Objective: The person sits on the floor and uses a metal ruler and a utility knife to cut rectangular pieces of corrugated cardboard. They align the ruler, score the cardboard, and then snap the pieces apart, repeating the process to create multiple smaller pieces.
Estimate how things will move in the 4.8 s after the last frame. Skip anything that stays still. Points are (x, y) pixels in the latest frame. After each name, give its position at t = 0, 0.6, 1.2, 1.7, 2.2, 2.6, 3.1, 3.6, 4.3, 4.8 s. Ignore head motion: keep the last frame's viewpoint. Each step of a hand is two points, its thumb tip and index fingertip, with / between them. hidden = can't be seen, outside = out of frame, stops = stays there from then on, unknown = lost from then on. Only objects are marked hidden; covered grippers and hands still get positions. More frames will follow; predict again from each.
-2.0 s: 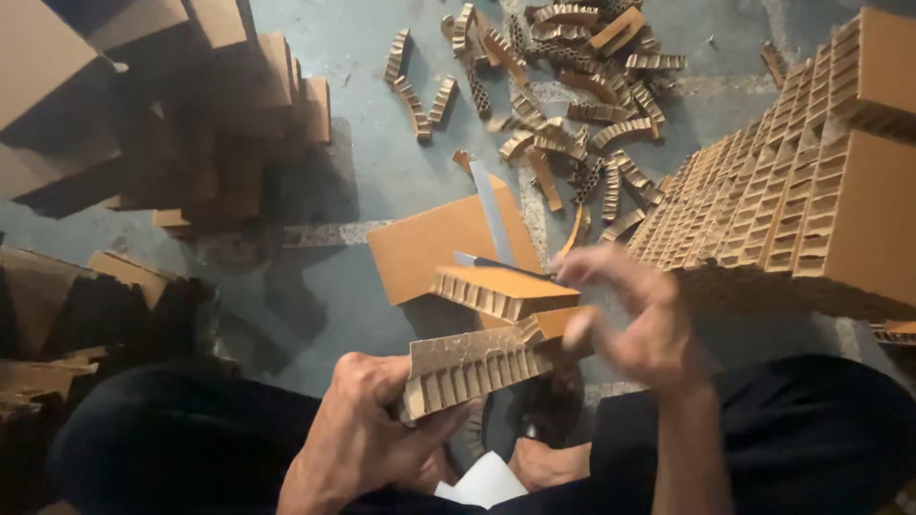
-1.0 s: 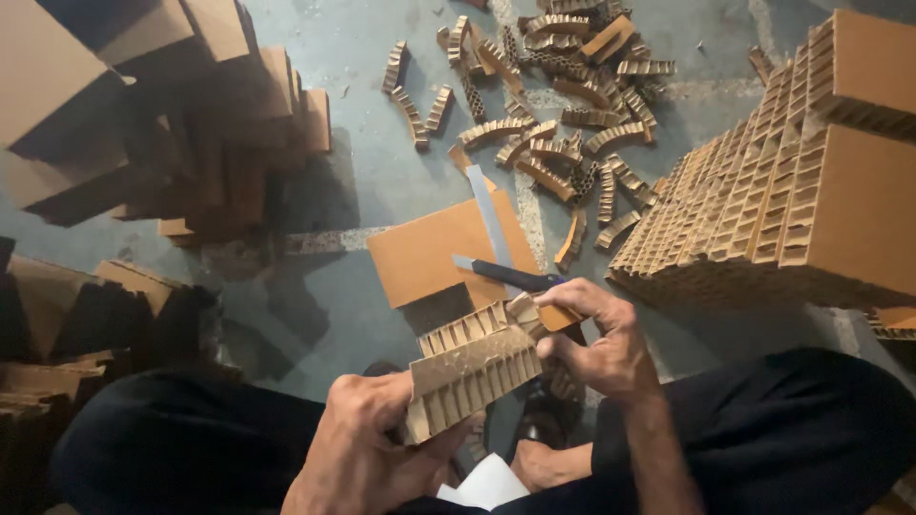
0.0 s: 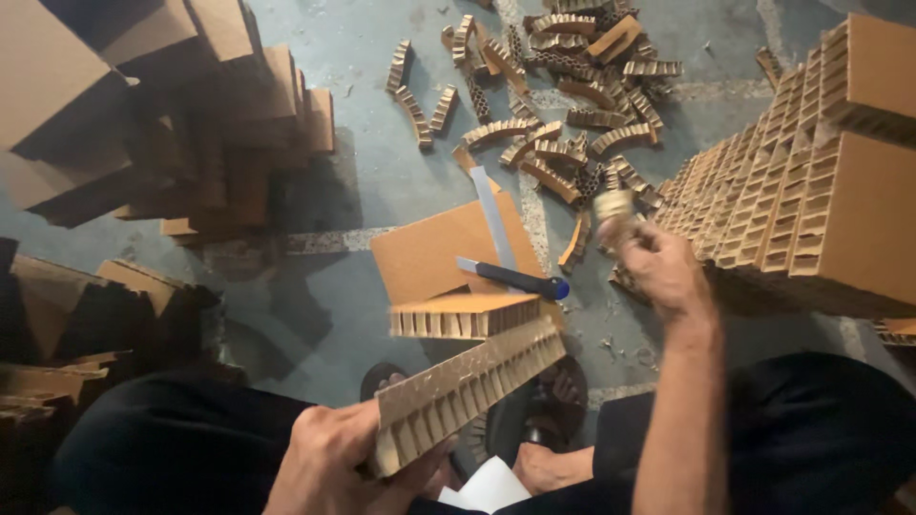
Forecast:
notched honeycomb cardboard piece: (469, 365) (475, 355) (491, 341) (466, 354) (481, 364) (475, 363) (506, 381) (536, 353) outside (887, 135)
narrow honeycomb cardboard strip: hidden (485, 271) (492, 384) (489, 368) (527, 355) (518, 350) (706, 258) hidden hidden hidden
left hand: (443, 453)/(445, 405) (459, 352)/(406, 267) (467, 405)/(457, 377) (508, 415)/(472, 393) (522, 444)/(514, 387) (519, 434)/(513, 390) (505, 466)/(507, 396) (487, 480)/(494, 353) (647, 225)/(673, 49) (436, 295)/(419, 232)
right hand: (613, 232)/(619, 233) (503, 360)/(507, 306) (544, 321)/(538, 277) (500, 401)/(498, 347) (514, 364)/(517, 353) (542, 370)/(532, 325) (561, 291)/(588, 250) (629, 343)/(617, 217) outside (700, 328)/(729, 302)

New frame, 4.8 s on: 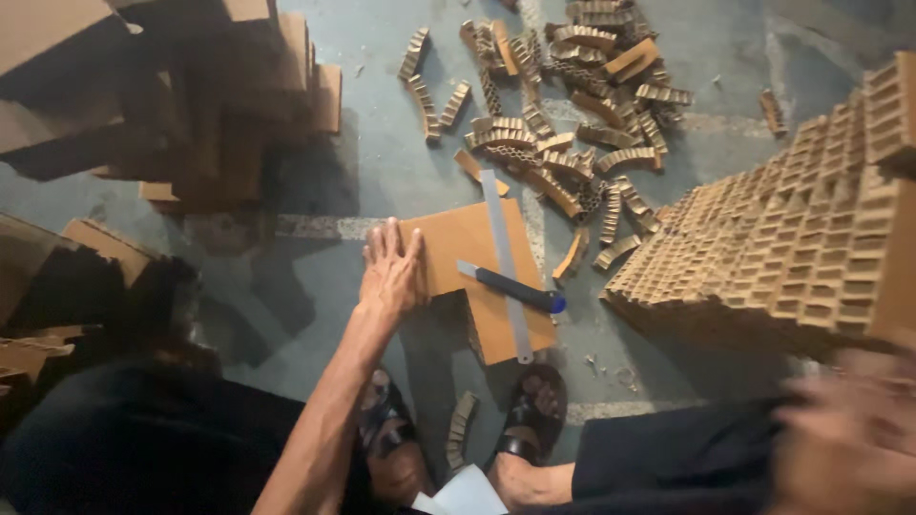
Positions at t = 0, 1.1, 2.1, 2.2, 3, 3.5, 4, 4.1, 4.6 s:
black and blue utility knife: (512, 288) (450, 233) (452, 273) (457, 285) (542, 364) (544, 361) (459, 396) (453, 438) (480, 359)
metal ruler: (507, 266) (507, 266) (507, 266) (507, 266) (498, 266) (486, 260) stops
left hand: (424, 295)/(414, 228) (425, 293)/(419, 226) (436, 302)/(414, 226) (435, 297)/(414, 224) (440, 300)/(414, 226) (438, 293)/(409, 219) (337, 266)/(428, 233) (320, 268)/(432, 227) (328, 282)/(447, 236)
right hand: (689, 363)/(720, 340) (460, 239)/(458, 216) (463, 281)/(461, 263) (467, 298)/(467, 278) (517, 334)/(541, 334) (532, 324)/(565, 321) (470, 392)/(458, 354) (475, 433)/(454, 400) (497, 339)/(494, 302)

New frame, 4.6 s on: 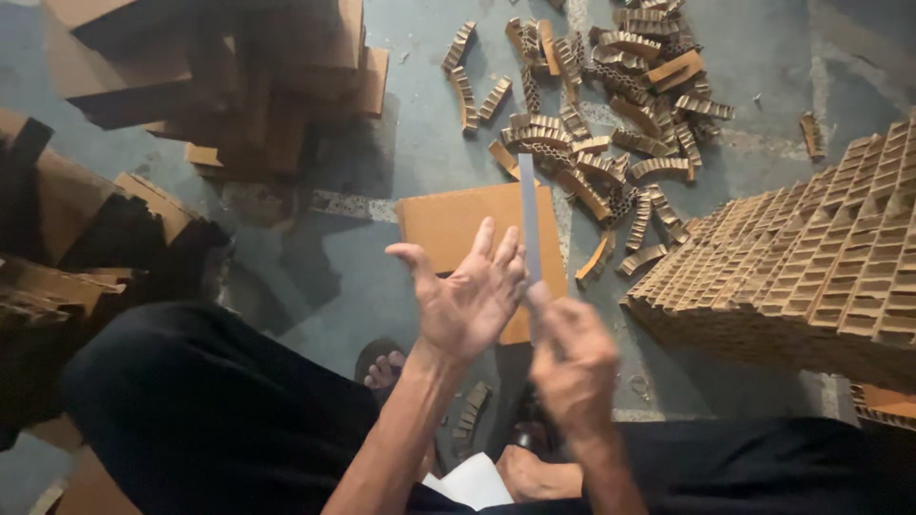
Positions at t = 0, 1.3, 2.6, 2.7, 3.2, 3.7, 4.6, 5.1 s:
black and blue utility knife: (544, 329) (548, 320) (601, 293) (573, 293) (515, 329) (534, 341) stops
metal ruler: (532, 246) (532, 246) (532, 246) (532, 246) (498, 247) (496, 258) stops
left hand: (381, 252)/(492, 223) (393, 243)/(514, 216) (492, 239)/(461, 191) (503, 262)/(457, 186) (489, 279)/(473, 195) (489, 285)/(484, 203) stops
right hand: (540, 322)/(542, 286) (552, 324)/(553, 298) (569, 288)/(579, 279) (545, 296)/(567, 282) (503, 330)/(516, 303) (513, 342)/(526, 335) (511, 340)/(521, 318) (512, 340)/(521, 317)

